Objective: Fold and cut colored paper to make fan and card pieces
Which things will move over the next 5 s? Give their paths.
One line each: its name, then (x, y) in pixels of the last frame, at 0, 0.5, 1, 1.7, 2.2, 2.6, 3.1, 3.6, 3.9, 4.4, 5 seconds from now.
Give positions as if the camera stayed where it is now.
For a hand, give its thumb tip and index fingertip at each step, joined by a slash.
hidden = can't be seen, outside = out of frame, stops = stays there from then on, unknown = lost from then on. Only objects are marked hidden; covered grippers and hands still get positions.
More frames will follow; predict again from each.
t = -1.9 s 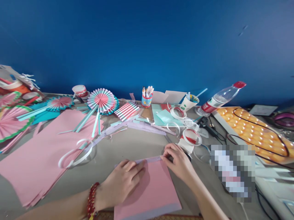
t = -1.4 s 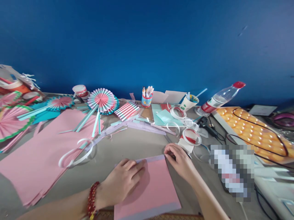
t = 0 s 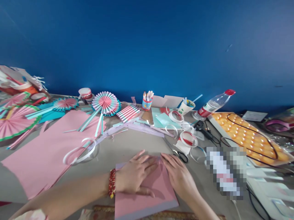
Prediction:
pink paper sheet with lavender borders: (146, 186) (146, 187) (146, 187) (143, 185) (138, 165) stops
roll of white double-sided tape: (188, 139) (188, 139) (188, 139) (188, 139) (188, 139) (190, 134) (197, 131) (147, 141) (147, 141) (147, 142) (163, 143)
left hand: (154, 198)/(161, 163) (154, 200)/(161, 162) (155, 202)/(163, 168) (123, 178)/(128, 153) (121, 163)/(123, 141) (123, 173)/(127, 146) (123, 164)/(128, 146) (139, 150)/(141, 146) (136, 150)/(140, 149) (136, 151)/(138, 153) (115, 140)/(114, 144)
right hand: (172, 168)/(160, 158) (177, 163)/(174, 151) (171, 167)/(161, 158) (163, 171)/(160, 157) (157, 157)/(156, 145) (173, 141)/(172, 134) (197, 138)/(196, 137) (148, 152)/(148, 153) (143, 154)/(143, 156) (144, 153)/(144, 154) (165, 149)/(163, 150)

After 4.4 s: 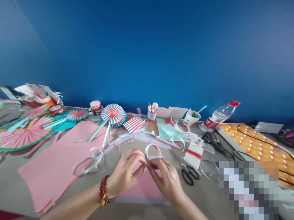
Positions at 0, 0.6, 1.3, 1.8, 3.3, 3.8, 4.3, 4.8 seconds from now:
roll of white double-sided tape: (153, 154) (170, 155) (174, 158) (173, 157) (173, 155) stops
left hand: (142, 163)/(145, 165) (122, 150)/(120, 154) (119, 159)/(120, 162) stops
right hand: (150, 166)/(150, 167) (172, 161)/(171, 163) (171, 163)/(164, 160) (169, 161)/(165, 162) (168, 158)/(167, 163) (169, 158)/(166, 163) (169, 159)/(166, 163) (168, 158)/(164, 161)

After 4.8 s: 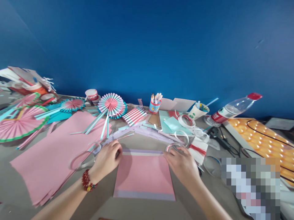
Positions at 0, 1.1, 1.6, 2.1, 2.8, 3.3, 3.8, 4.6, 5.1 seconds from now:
right hand: (170, 153)/(165, 156) (172, 153)/(169, 154) (171, 151)/(171, 154) stops

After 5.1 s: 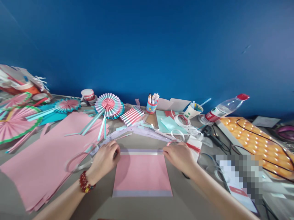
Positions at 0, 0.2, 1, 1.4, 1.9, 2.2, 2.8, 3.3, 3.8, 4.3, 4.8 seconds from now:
roll of white double-sided tape: (175, 146) (175, 146) (176, 145) (175, 146) (175, 147) (175, 146) (181, 157) (175, 163) (185, 177) (176, 177) (181, 179)
left hand: (116, 152)/(118, 154) (116, 152)/(118, 154) (115, 151)/(118, 150) (152, 161)/(159, 159) (155, 164)/(161, 161) (156, 164)/(162, 160) (154, 166)/(164, 164) (163, 164)/(163, 166) (138, 162)/(136, 167) (116, 177)/(112, 182) (112, 180)/(111, 186)
right hand: (166, 149)/(168, 155) (166, 149)/(168, 155) (166, 150)/(168, 155) (166, 150)/(167, 154) (167, 153)/(166, 154) (167, 154)/(165, 156) (181, 160)/(175, 155) (174, 171)/(163, 166) (177, 177)/(169, 166) (180, 185)/(175, 183) (181, 188)/(174, 179)

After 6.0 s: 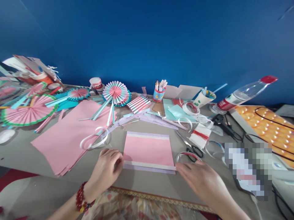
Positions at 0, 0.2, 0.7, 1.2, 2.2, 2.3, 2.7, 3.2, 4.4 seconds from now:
left hand: (120, 160)/(121, 164) (119, 160)/(121, 164) (120, 160)/(121, 164) (121, 160)/(122, 164) (121, 160)/(121, 163) (119, 160)/(120, 164) (137, 170)/(148, 162) (161, 200)/(167, 171) (167, 186)/(173, 173)
right hand: (183, 167)/(183, 172) (183, 168)/(182, 172) (184, 168)/(181, 172) (183, 169)/(178, 169) (181, 168)/(178, 168) (181, 168)/(177, 168) (181, 167)/(177, 167) (180, 167)/(176, 166) (184, 171)/(180, 175)

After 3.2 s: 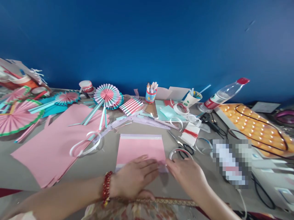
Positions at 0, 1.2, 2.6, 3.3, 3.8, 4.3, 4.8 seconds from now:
pink paper sheet with lavender borders: (142, 152) (142, 152) (142, 152) (142, 152) (139, 159) (140, 159) (143, 161)
roll of white double-sided tape: (181, 157) (183, 161) (194, 163) (192, 125) (194, 126) stops
left hand: (156, 201)/(161, 171) (162, 186)/(167, 173) (160, 190)/(169, 176) (131, 139)/(137, 136) (132, 170)/(138, 142) (116, 161)/(122, 146) (134, 146)/(135, 138)
right hand: (174, 165)/(170, 165) (177, 169)/(173, 174) (194, 172)/(191, 168) (189, 129)/(187, 123) (143, 155)/(138, 139) (149, 153)/(150, 136) (152, 145)/(152, 140)

